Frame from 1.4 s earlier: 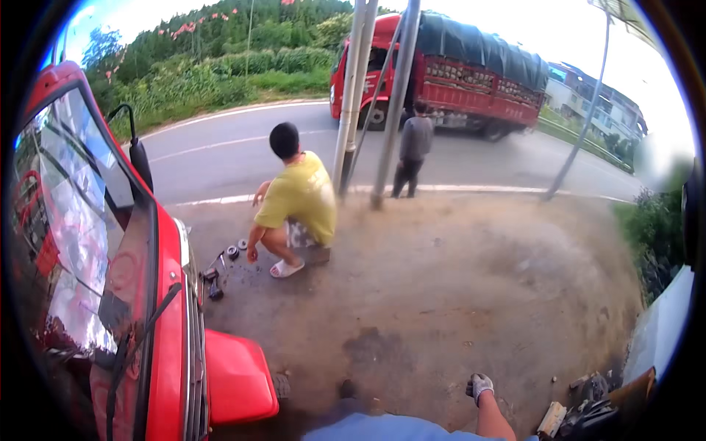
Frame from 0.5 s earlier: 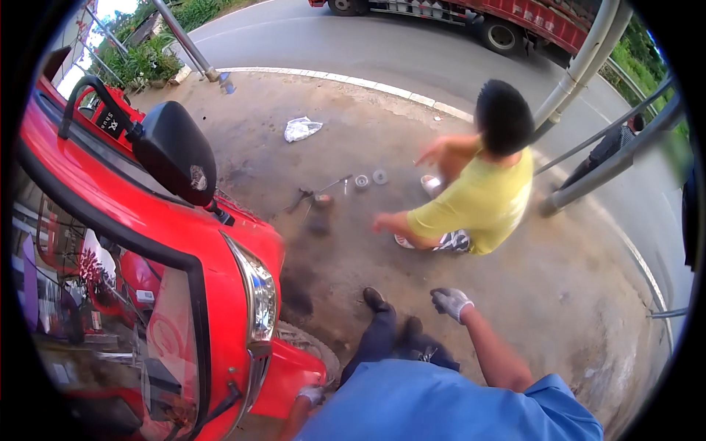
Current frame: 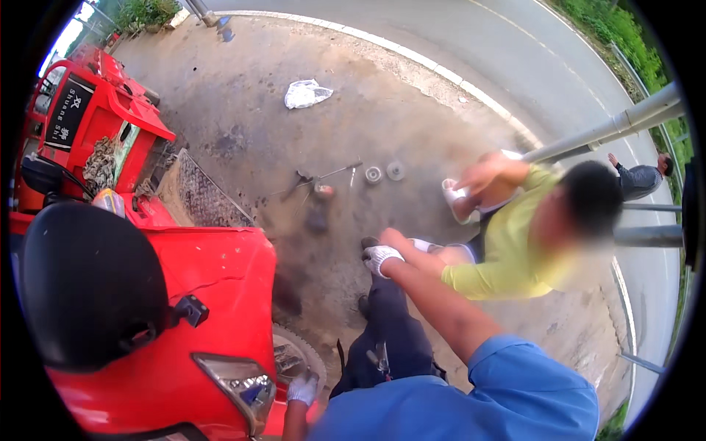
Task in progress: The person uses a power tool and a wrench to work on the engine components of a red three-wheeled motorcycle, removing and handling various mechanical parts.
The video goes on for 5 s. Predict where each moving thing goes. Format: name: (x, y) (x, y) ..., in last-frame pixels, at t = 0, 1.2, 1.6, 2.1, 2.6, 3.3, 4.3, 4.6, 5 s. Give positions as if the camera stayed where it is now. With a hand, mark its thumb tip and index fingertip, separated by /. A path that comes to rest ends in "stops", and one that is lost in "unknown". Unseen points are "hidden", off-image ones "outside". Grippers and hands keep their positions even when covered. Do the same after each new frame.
cordless impact wrench: (319, 207) (319, 207) (319, 208) (334, 239) (404, 315) outside outside outside outside
long socket extension bar: (353, 176) (334, 240) (312, 253) (320, 264) (344, 312) outside outside outside outside
small ring wrench: hidden hidden hidden (314, 275) (324, 309) outside outside outside outside
left hand: (316, 373)/(312, 379) (340, 245)/(340, 248) (318, 257)/(319, 259) (319, 263)/(321, 264) (334, 306)/(338, 308) outside outside outside outside
right hand: (367, 262)/(366, 259) (330, 235)/(329, 235) (321, 213)/(314, 211) (335, 243)/(330, 238) (394, 321)/(390, 315) outside outside outside outside

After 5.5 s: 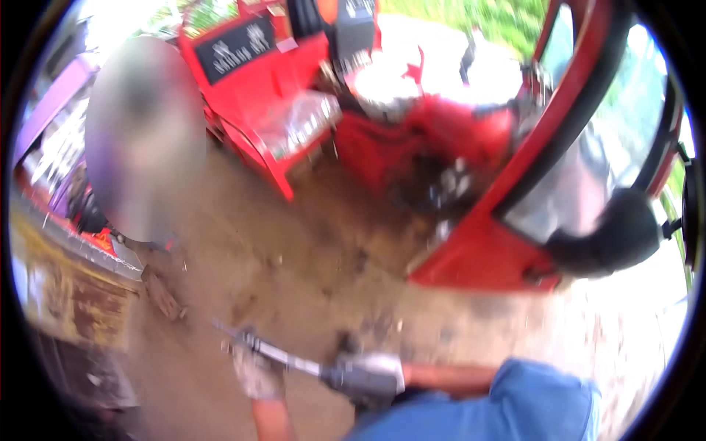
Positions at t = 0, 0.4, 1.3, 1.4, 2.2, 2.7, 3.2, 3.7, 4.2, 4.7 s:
cordless impact wrench: (361, 380) (338, 281) (377, 233) (378, 227) (377, 209) (375, 211) (351, 267) (358, 352) (386, 348) (382, 336)
long socket extension bar: (274, 353) (302, 220) (386, 210) (388, 204) hidden hidden (372, 228) (395, 343) (410, 344) (402, 320)
small ring wrench: (245, 355) (291, 219) hidden hidden hidden hidden (367, 218) hidden hidden hidden
left hand: (238, 327)/(250, 324) (296, 195)/(300, 200) (392, 202)/(394, 203) (394, 196)/(396, 200) (398, 184)/(399, 185) (397, 186)/(400, 186) (376, 213)/(382, 216) (390, 310)/(398, 311) (365, 233)/(367, 231) (355, 202)/(358, 196)
right hand: (347, 400)/(327, 382) (321, 275)/(320, 267) (381, 241)/(387, 233) (381, 234)/(387, 226) (374, 220)/(385, 214) (373, 226)/(386, 215) (354, 272)/(366, 259) (359, 353)/(366, 352) (385, 352)/(391, 353) (385, 329)/(391, 330)

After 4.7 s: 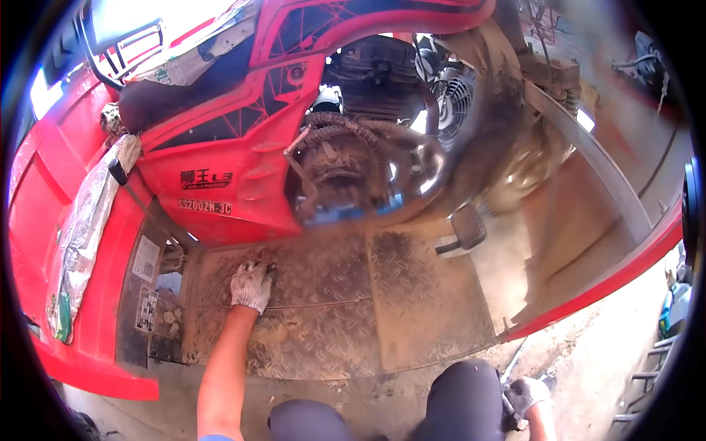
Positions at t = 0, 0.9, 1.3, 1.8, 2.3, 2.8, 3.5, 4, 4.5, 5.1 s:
long socket extension bar: (513, 362) hidden hidden hidden hidden hidden hidden hidden hidden (536, 344)
L-shaped metal socket wrench: (299, 139) (299, 139) (299, 139) (299, 139) (299, 139) (299, 139) (300, 146) (261, 236) (251, 240) (266, 212)
left hand: (272, 276)/(269, 262) (280, 271)/(280, 256) (278, 269)/(276, 257) (275, 268)/(273, 250) (277, 269)/(273, 255) (277, 272)/(275, 257) (274, 255)/(271, 238) (267, 242)/(265, 241) (250, 255)/(248, 251) (279, 212)/(278, 211)
right hand: (507, 396)/(514, 388) (319, 155)/(327, 145) (345, 234)/(351, 223) (394, 290)/(401, 285) (379, 234)/(384, 213) (319, 130)/(309, 118) (327, 181)/(315, 148) (305, 195)/(294, 173) (319, 208)/(314, 189) (326, 187)/(337, 146)

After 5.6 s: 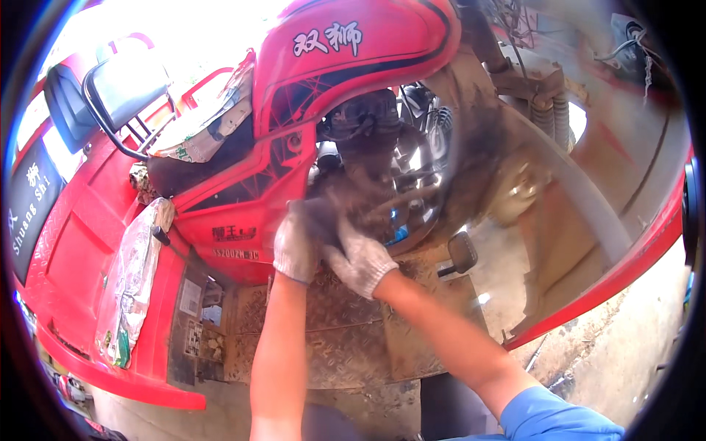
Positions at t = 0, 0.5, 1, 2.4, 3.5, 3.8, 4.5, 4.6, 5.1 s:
left hand: (300, 203)/(328, 209) (343, 232)/(346, 223) (347, 234)/(347, 220) (349, 240)/(349, 227) (348, 244)/(343, 228) (350, 241)/(344, 224) (350, 242)/(344, 224) (350, 241)/(344, 225) (335, 239)/(328, 222)
right hand: (331, 245)/(334, 219) (345, 192)/(352, 191) (338, 186)/(345, 184) (339, 178)/(345, 174) (345, 170)/(341, 162) (356, 178)/(354, 168) (340, 185)/(337, 176) (347, 175)/(341, 166) (353, 171)/(351, 163)

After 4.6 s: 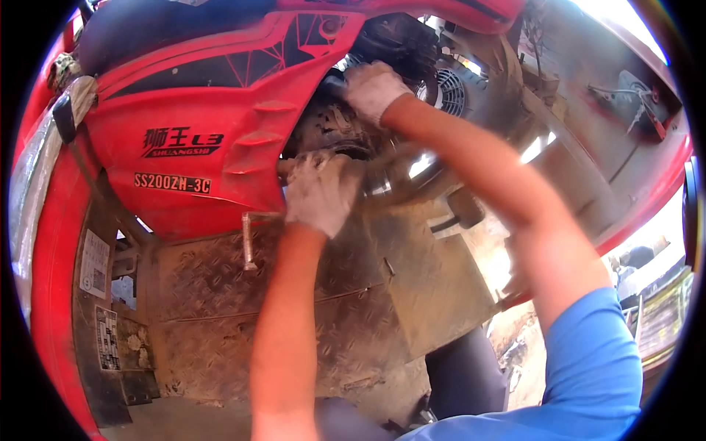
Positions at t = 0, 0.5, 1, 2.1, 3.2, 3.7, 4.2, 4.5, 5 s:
left hand: (347, 179)/(337, 158) (346, 168)/(333, 145) (183, 289)/(165, 275) stops
right hand: (351, 99)/(342, 87) (359, 96)/(354, 87) (339, 109)/(336, 102) (345, 105)/(345, 98) (352, 105)/(349, 102) (325, 109)/(327, 110) (367, 96)/(368, 91) (387, 98)/(387, 92) (351, 71)/(344, 79)

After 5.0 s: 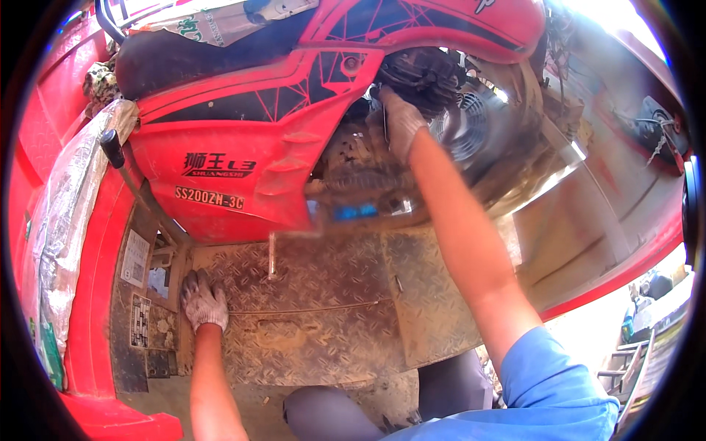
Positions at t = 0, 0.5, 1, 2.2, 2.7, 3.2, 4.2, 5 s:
right hand: (374, 101)/(369, 108) (356, 111)/(357, 109) (349, 109)/(352, 110) (353, 108)/(358, 105) (350, 106)/(356, 104) (353, 117)/(355, 110) (350, 113)/(351, 113) (348, 113)/(350, 112)

